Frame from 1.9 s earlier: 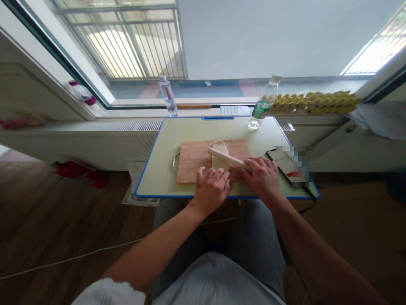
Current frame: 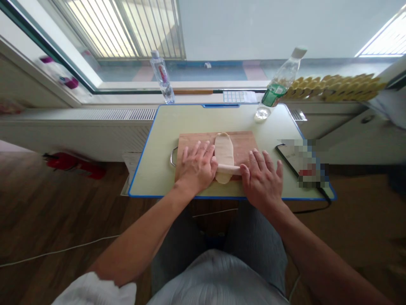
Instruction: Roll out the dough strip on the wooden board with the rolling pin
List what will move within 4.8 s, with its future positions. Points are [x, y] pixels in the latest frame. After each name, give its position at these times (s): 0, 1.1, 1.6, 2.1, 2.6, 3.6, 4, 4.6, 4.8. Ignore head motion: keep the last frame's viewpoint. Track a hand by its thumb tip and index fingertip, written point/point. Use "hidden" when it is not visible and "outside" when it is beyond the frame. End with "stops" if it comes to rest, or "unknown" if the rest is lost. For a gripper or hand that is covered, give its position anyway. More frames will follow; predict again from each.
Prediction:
wooden rolling pin: [223, 168] [225, 173] [226, 160] [226, 160] [225, 150] [226, 159] [227, 146] stops
left hand: [214, 158]/[215, 146] [214, 167]/[213, 152] [214, 147]/[214, 135] [216, 150]/[213, 137] [218, 134]/[214, 123] [222, 147]/[219, 134] [223, 124]/[218, 115] [222, 130]/[218, 119] [222, 134]/[219, 123]
right hand: [244, 165]/[248, 151] [240, 175]/[250, 157] [239, 151]/[243, 141] [240, 154]/[247, 143] [235, 133]/[241, 126] [237, 150]/[243, 140] [235, 128]/[246, 118] [234, 130]/[244, 121] [238, 127]/[249, 118]

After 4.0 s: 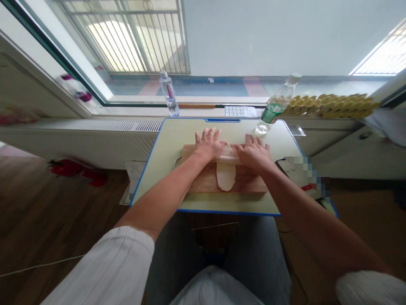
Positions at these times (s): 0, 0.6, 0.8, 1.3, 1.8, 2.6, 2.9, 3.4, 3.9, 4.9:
wooden rolling pin: [228, 159] [228, 159] [229, 160] [229, 173] [215, 172] [217, 165] [216, 162] [215, 168] [216, 162] [216, 157]
left hand: [225, 139]/[220, 130] [224, 145]/[220, 134] [223, 149]/[221, 137] [228, 177]/[226, 166] [208, 176]/[208, 172] [217, 144]/[215, 143] [218, 141]/[214, 143] [218, 155]/[215, 152] [220, 150]/[217, 147] [218, 142]/[215, 146]
right hand: [236, 142]/[246, 133] [235, 145]/[245, 136] [239, 141]/[249, 133] [245, 165]/[250, 154] [232, 154]/[233, 149] [231, 142]/[235, 139] [230, 139]/[234, 139] [232, 157]/[235, 150] [229, 150]/[232, 145] [229, 139]/[234, 138]

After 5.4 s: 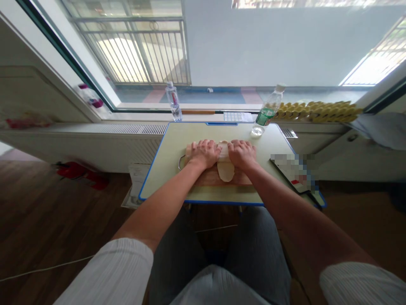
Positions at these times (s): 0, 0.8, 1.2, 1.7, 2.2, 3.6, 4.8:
left hand: [221, 147]/[215, 147] [219, 135]/[214, 140] [220, 141]/[216, 141] [220, 156]/[215, 147] [220, 147]/[216, 142] [220, 158]/[217, 149] [222, 137]/[217, 133]
right hand: [230, 144]/[232, 144] [227, 128]/[231, 135] [226, 137]/[233, 137] [230, 154]/[237, 148] [228, 146]/[232, 144] [232, 157]/[236, 151] [228, 135]/[234, 133]

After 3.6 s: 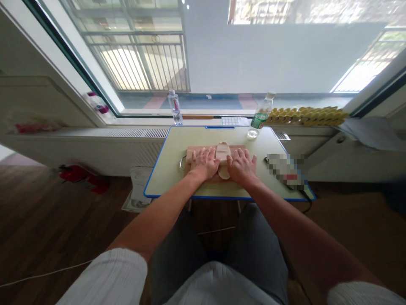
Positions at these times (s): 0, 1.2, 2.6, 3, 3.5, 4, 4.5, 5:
wooden rolling pin: [213, 162] [216, 152] [214, 155] [213, 161] [218, 157] [221, 157] [220, 157] [218, 160]
flat dough strip: [223, 160] [223, 160] [223, 160] [223, 160] [223, 159] [223, 159] [223, 159] [226, 171]
left hand: [219, 157]/[215, 149] [220, 139]/[216, 135] [221, 149]/[218, 145] [221, 163]/[219, 153] [225, 177]/[226, 174] [227, 174]/[224, 175] [227, 175]/[226, 176] [232, 193]/[232, 193]
right hand: [229, 156]/[233, 152] [225, 137]/[231, 135] [227, 148]/[230, 144] [227, 165]/[229, 158] [231, 163]/[231, 159] [233, 165]/[234, 161] stops

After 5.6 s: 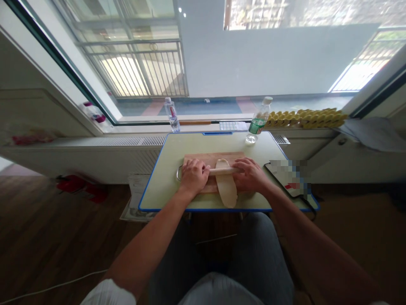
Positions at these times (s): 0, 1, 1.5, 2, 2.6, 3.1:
wooden rolling pin: [217, 172] [217, 174] [216, 171] [215, 167] [216, 169] [216, 162]
left hand: [207, 167]/[205, 170] [213, 164]/[211, 167] [212, 161]/[211, 159] [213, 156]/[212, 152] [214, 159]/[210, 153] [213, 146]/[212, 148]
right hand: [233, 172]/[230, 167] [231, 158]/[232, 164] [228, 158]/[228, 153] [227, 155]/[230, 148] [226, 156]/[229, 152] [222, 145]/[228, 142]

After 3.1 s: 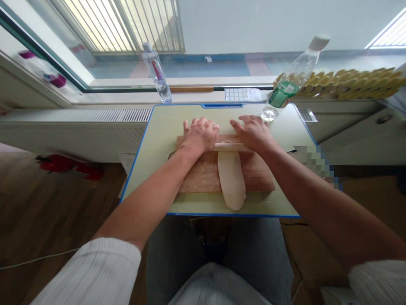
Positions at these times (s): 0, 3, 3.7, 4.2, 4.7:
left hand: [217, 126]/[214, 128] [214, 134]/[212, 133] [216, 140]/[214, 131] [213, 131]/[210, 133] [218, 146]/[216, 134]
right hand: [229, 124]/[236, 119] [232, 130]/[237, 129] [238, 139]/[240, 135] [236, 128]/[237, 134] [243, 145]/[244, 134]

